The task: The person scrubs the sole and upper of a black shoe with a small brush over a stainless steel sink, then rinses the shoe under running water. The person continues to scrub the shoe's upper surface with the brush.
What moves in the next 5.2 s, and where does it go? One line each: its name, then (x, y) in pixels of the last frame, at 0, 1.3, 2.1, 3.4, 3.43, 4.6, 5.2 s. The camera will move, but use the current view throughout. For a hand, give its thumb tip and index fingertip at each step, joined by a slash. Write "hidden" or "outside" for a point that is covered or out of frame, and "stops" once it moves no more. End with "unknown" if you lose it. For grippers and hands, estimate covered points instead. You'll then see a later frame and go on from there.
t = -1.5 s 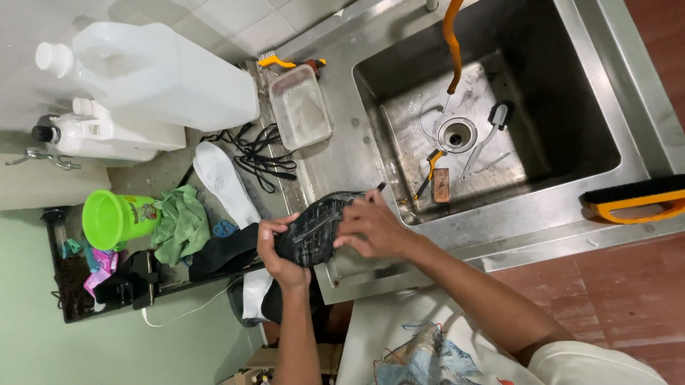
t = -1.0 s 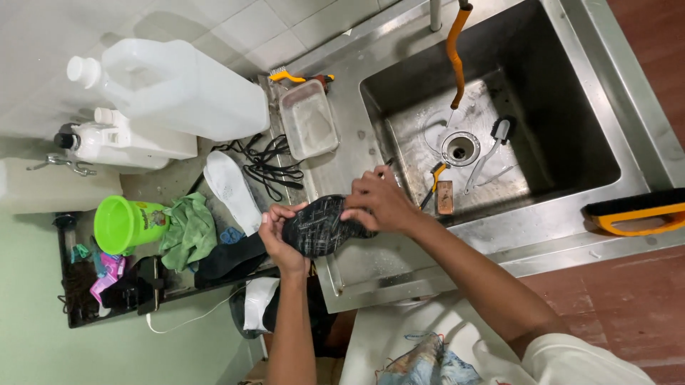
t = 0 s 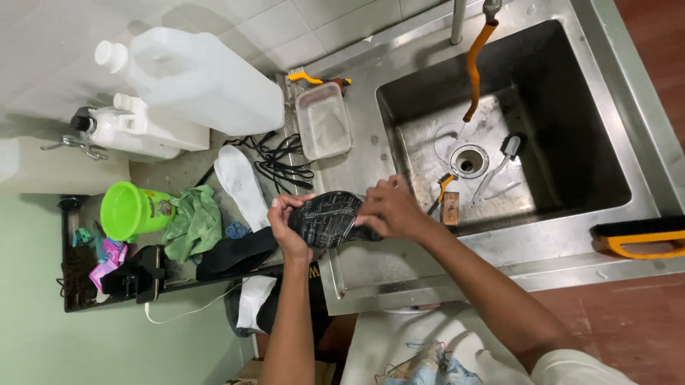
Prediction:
black shoe: (330, 219) (332, 212) (336, 209) (334, 209) (332, 208) (315, 230) (344, 214)
small black brush: (369, 205) (371, 206) (395, 195) (397, 201) (391, 205) hidden hidden
left hand: (274, 200)/(297, 208) (283, 187)/(302, 201) (290, 182)/(298, 195) (290, 177)/(301, 190) (289, 177)/(300, 190) (284, 202)/(286, 205) (283, 200)/(293, 207)
right hand: (356, 223)/(364, 219) (354, 223)/(363, 219) (371, 207)/(376, 204) (370, 217)/(376, 218) (369, 218)/(375, 218) (318, 149)/(342, 146) (282, 242)/(287, 241)

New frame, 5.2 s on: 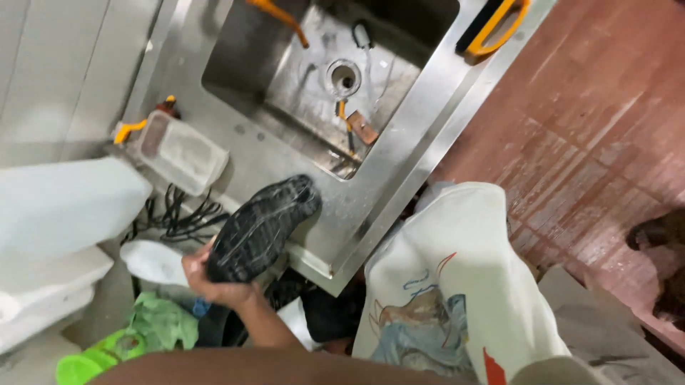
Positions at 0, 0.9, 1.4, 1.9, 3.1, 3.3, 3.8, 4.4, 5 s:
black shoe: (262, 228) (265, 245) (265, 223) (265, 199) (250, 216) (250, 214) (249, 215) (257, 219) (259, 222)
small black brush: hidden (355, 111) (323, 78) (332, 67) (250, 168) (246, 158) (257, 158) stops
left hand: (193, 267)/(211, 262) (222, 274)/(235, 277) unknown
right hand: (252, 289)/(255, 284) (365, 112)/(352, 108) (332, 82)/(325, 77) (336, 80)/(332, 77) (248, 206)/(260, 194) (244, 183)/(255, 174) (250, 191)/(261, 181) (251, 194)/(262, 183) (247, 201)/(258, 188)

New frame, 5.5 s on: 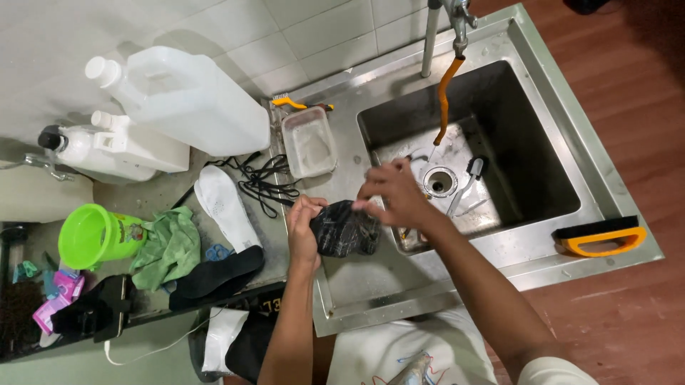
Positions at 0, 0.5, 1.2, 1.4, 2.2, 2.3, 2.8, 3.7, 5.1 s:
black shoe: (346, 229) (347, 231) (351, 233) (348, 237) (355, 232) (350, 238) (336, 247) (338, 247) (400, 167)
small black brush: (380, 187) (377, 184) (380, 180) (374, 189) (381, 186) (379, 194) (374, 228) (419, 269) (437, 259)
orange faucet hose: (443, 99) (443, 99) (443, 99) (443, 99) (443, 99) (443, 99) (443, 99) (443, 99) (435, 127)
left hand: (318, 207)/(319, 215) (324, 207)/(323, 216) (333, 209)/(333, 212) (336, 210)/(337, 214) (338, 210)/(340, 216) (338, 210)/(340, 216) (308, 240)/(308, 245) (313, 254)/(296, 243) (380, 167)/(376, 164)
right hand: (352, 211)/(363, 207) (345, 215)/(357, 209) (352, 211)/(361, 204) (351, 218)/(356, 211) (359, 216)/(366, 210) (355, 223)/(364, 217) (347, 242)/(356, 245) (418, 277)/(409, 272) (456, 140)/(449, 134)

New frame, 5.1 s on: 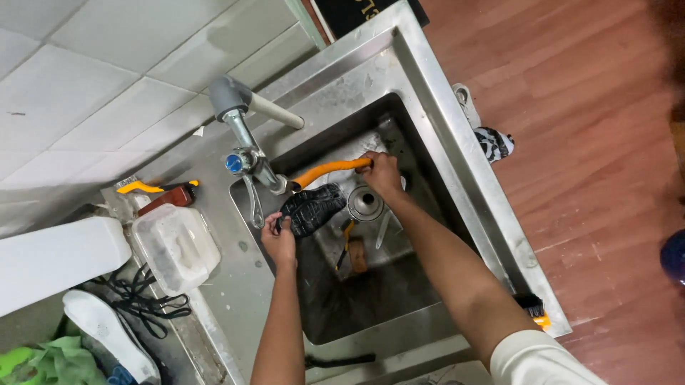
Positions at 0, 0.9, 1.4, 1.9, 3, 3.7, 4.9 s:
black shoe: (311, 210) (315, 214) (316, 213) (315, 214) (310, 217) (316, 215) outside
orange faucet hose: (337, 166) (341, 172) (342, 172) (341, 170) (342, 164) (328, 179) (300, 188)
left hand: (288, 216)/(282, 214) (307, 235)/(283, 211) (309, 235)/(284, 210) (310, 236)/(284, 211) (310, 235)/(286, 210) (316, 238)/(288, 211) outside
right hand: (368, 169)/(359, 163) (368, 178)/(360, 169) (359, 183)/(357, 175) (351, 189)/(347, 183) (327, 203)/(325, 198) (346, 187)/(347, 182) (363, 239)/(374, 215)

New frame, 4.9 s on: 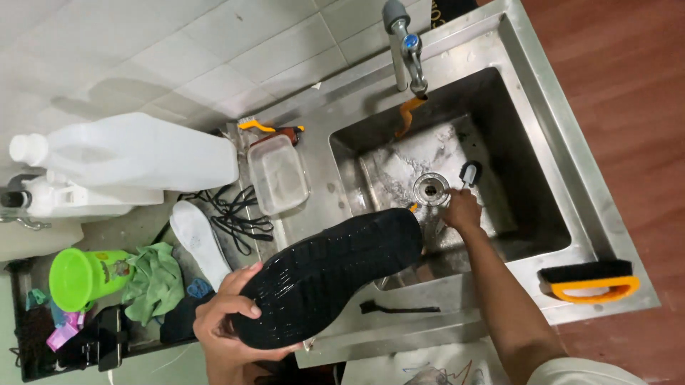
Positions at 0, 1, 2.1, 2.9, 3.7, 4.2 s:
black shoe: (323, 276) (306, 254) (277, 295) (275, 311) (331, 249) (322, 264)
left hand: (300, 340)/(261, 311) (272, 329)/(249, 293) (266, 321)/(201, 309) (276, 350)/(186, 336) (292, 352)/(273, 323) (314, 336)/(302, 309)
right hand: (436, 214)/(448, 195) (325, 289)/(347, 246) (313, 316)/(336, 276) (311, 329)/(341, 286) (338, 276)/(346, 245) (332, 284)/(331, 261)

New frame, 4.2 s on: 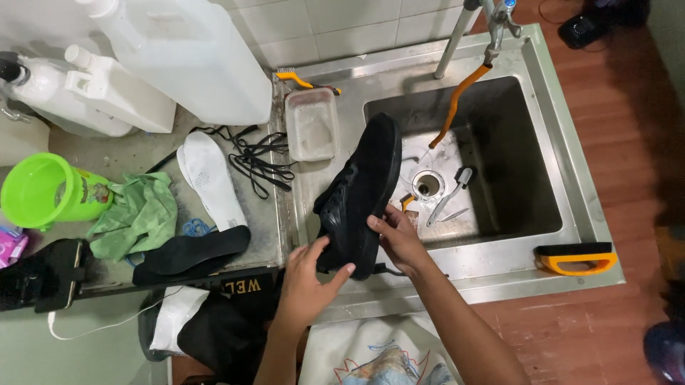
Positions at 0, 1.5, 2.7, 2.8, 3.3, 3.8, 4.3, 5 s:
black shoe: (361, 198) (301, 264) (344, 233) (342, 235) (343, 236) (356, 242) (356, 252) (345, 250)
small black brush: (396, 272) (437, 165) (321, 133) (317, 128) (335, 115) (438, 209) (444, 225) (434, 203)
left hand: (347, 264)/(331, 241) (291, 300)/(284, 307) (333, 292)/(304, 277) (343, 296)/(306, 269) (345, 284)/(306, 264) (323, 276)/(299, 265) (328, 289)/(317, 277) (321, 291)/(303, 278)
right hand: (369, 218)/(364, 202) (430, 177)/(434, 173) (349, 129)/(336, 122) (347, 128)/(334, 123) (361, 125)/(358, 118) (447, 223)/(442, 222) (445, 228)/(450, 234) (419, 211)/(427, 215)

